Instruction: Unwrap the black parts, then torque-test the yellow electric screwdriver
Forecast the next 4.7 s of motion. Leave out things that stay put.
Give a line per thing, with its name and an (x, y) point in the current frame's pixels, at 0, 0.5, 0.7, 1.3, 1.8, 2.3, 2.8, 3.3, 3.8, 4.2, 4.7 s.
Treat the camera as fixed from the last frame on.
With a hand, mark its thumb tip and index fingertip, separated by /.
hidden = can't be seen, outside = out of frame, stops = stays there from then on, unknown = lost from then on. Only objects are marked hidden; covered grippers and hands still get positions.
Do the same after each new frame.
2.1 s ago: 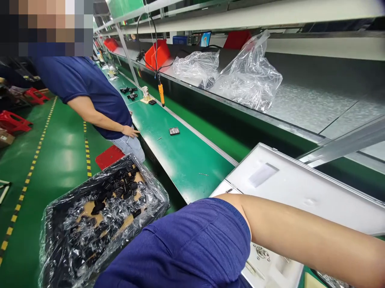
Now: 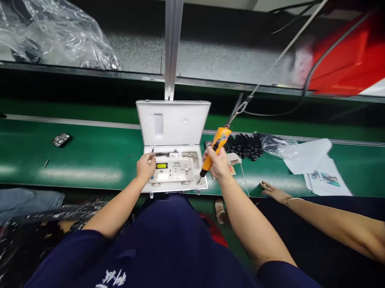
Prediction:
yellow electric screwdriver: (215, 149) (217, 154) (210, 157) (204, 157) (219, 173) (219, 174) (219, 169) (211, 158) (203, 157) (194, 155) (199, 156)
metal screwdriver bit: (199, 181) (198, 187) (205, 188) (196, 197) (190, 201) (188, 202) (189, 198) (184, 172) stops
left hand: (154, 160)/(156, 157) (146, 178)/(148, 174) (148, 180)/(149, 176) (210, 155)/(206, 139) (149, 188)/(147, 176) (155, 189)/(150, 170) (155, 187)/(149, 170) (154, 187)/(147, 174) stops
right hand: (205, 148)/(210, 147) (212, 158)/(208, 155) (200, 158)/(201, 158) (188, 163)/(193, 158) (200, 173)/(205, 171) (199, 176)/(206, 173) (198, 170)/(205, 168) (192, 155)/(198, 155) (185, 156)/(191, 155) (179, 157)/(184, 154) (183, 158)/(188, 154)

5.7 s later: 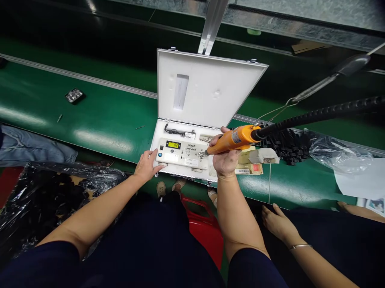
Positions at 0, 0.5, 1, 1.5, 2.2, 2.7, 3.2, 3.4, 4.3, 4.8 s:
yellow electric screwdriver: (232, 140) (237, 143) (239, 143) (243, 143) (249, 140) (248, 140) (245, 140) (245, 140) (245, 139) (242, 140)
right hand: (236, 148)/(224, 129) (210, 140)/(218, 138) (212, 138)/(220, 138) (215, 138)/(223, 140) (217, 137)/(228, 130) (221, 142)/(229, 128) (258, 150)/(229, 125) (256, 151)/(228, 126) (213, 137)/(222, 140) (213, 138)/(221, 139)

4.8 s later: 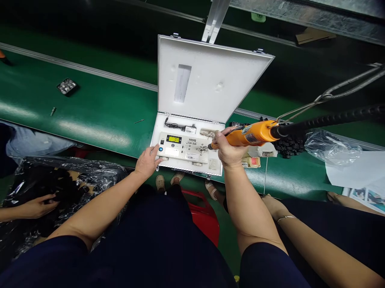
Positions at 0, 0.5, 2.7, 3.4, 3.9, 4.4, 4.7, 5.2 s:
yellow electric screwdriver: (245, 135) (242, 137) (246, 140) (238, 131) (244, 135) (234, 132) (242, 131) (240, 130)
left hand: (161, 159)/(158, 145) (162, 158)/(155, 144) (219, 145)/(217, 145) (192, 151)/(190, 142) (215, 151)/(219, 147) (213, 148)/(208, 139) (168, 154)/(169, 151) (162, 161)/(162, 153)

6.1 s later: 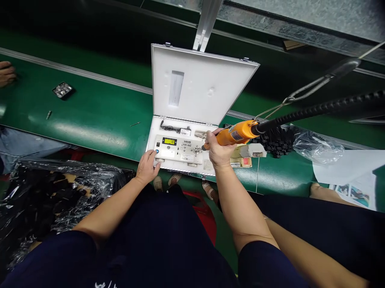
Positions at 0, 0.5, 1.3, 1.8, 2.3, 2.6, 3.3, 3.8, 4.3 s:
yellow electric screwdriver: (230, 136) (235, 134) (238, 135) (239, 134) (233, 132) (233, 132) (233, 132) (238, 135) (236, 135)
right hand: (208, 132)/(214, 135) (210, 131)/(218, 133) (210, 132)/(219, 123) (210, 132)/(218, 123) (242, 141)/(219, 119) (243, 138)/(221, 119) (242, 140)/(221, 120) (211, 135)/(218, 129) (209, 132)/(216, 135)

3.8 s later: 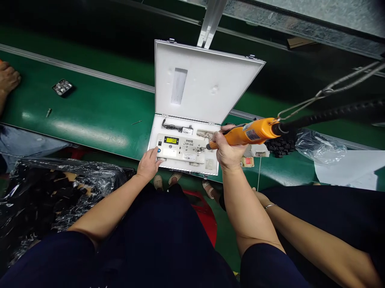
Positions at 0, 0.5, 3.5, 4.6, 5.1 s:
yellow electric screwdriver: (244, 134) (242, 134) (240, 141) (230, 132) (234, 138)
left hand: (161, 159)/(158, 147) (161, 159)/(158, 147) (214, 157)/(212, 152) (159, 163)/(158, 155) (158, 162)/(156, 153)
right hand: (216, 134)/(222, 128) (214, 131)/(221, 134) (212, 136)/(219, 132) (239, 140)/(223, 125) (211, 134)/(217, 138)

